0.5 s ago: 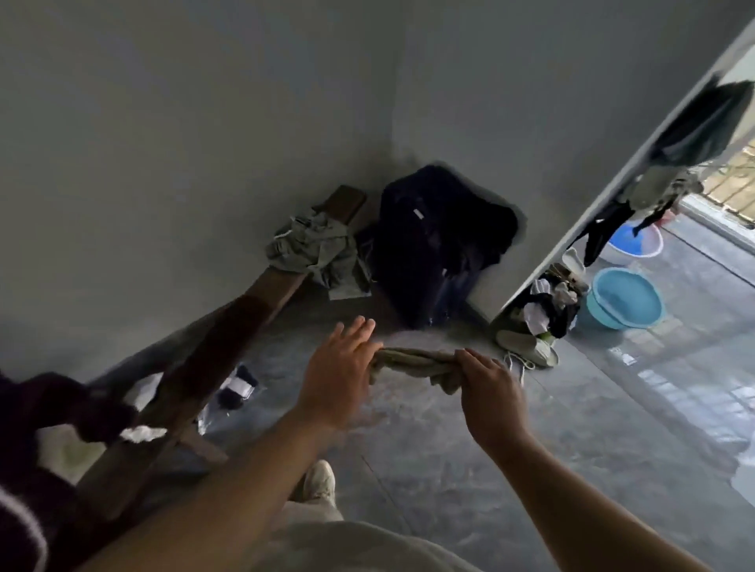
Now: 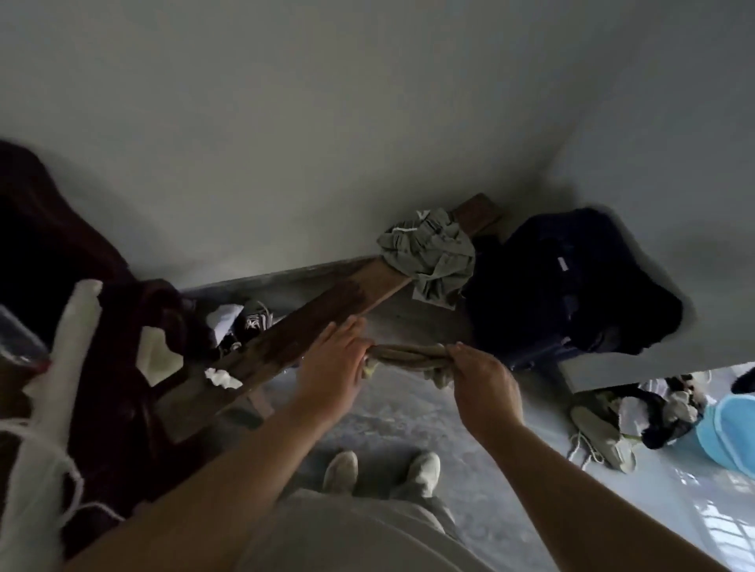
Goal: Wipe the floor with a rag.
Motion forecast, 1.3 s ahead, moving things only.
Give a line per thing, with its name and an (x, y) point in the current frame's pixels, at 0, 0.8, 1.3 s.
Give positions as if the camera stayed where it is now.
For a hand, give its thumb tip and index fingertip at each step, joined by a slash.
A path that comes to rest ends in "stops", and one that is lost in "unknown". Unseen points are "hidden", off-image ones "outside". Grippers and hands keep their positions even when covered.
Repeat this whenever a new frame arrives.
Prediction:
olive-brown rag: (408, 357) (326, 308) (311, 310)
left hand: (361, 358)/(370, 347) (295, 325)/(297, 321) (292, 340)/(294, 328)
right hand: (454, 368)/(442, 364) (362, 294)/(346, 287) (344, 308)/(330, 300)

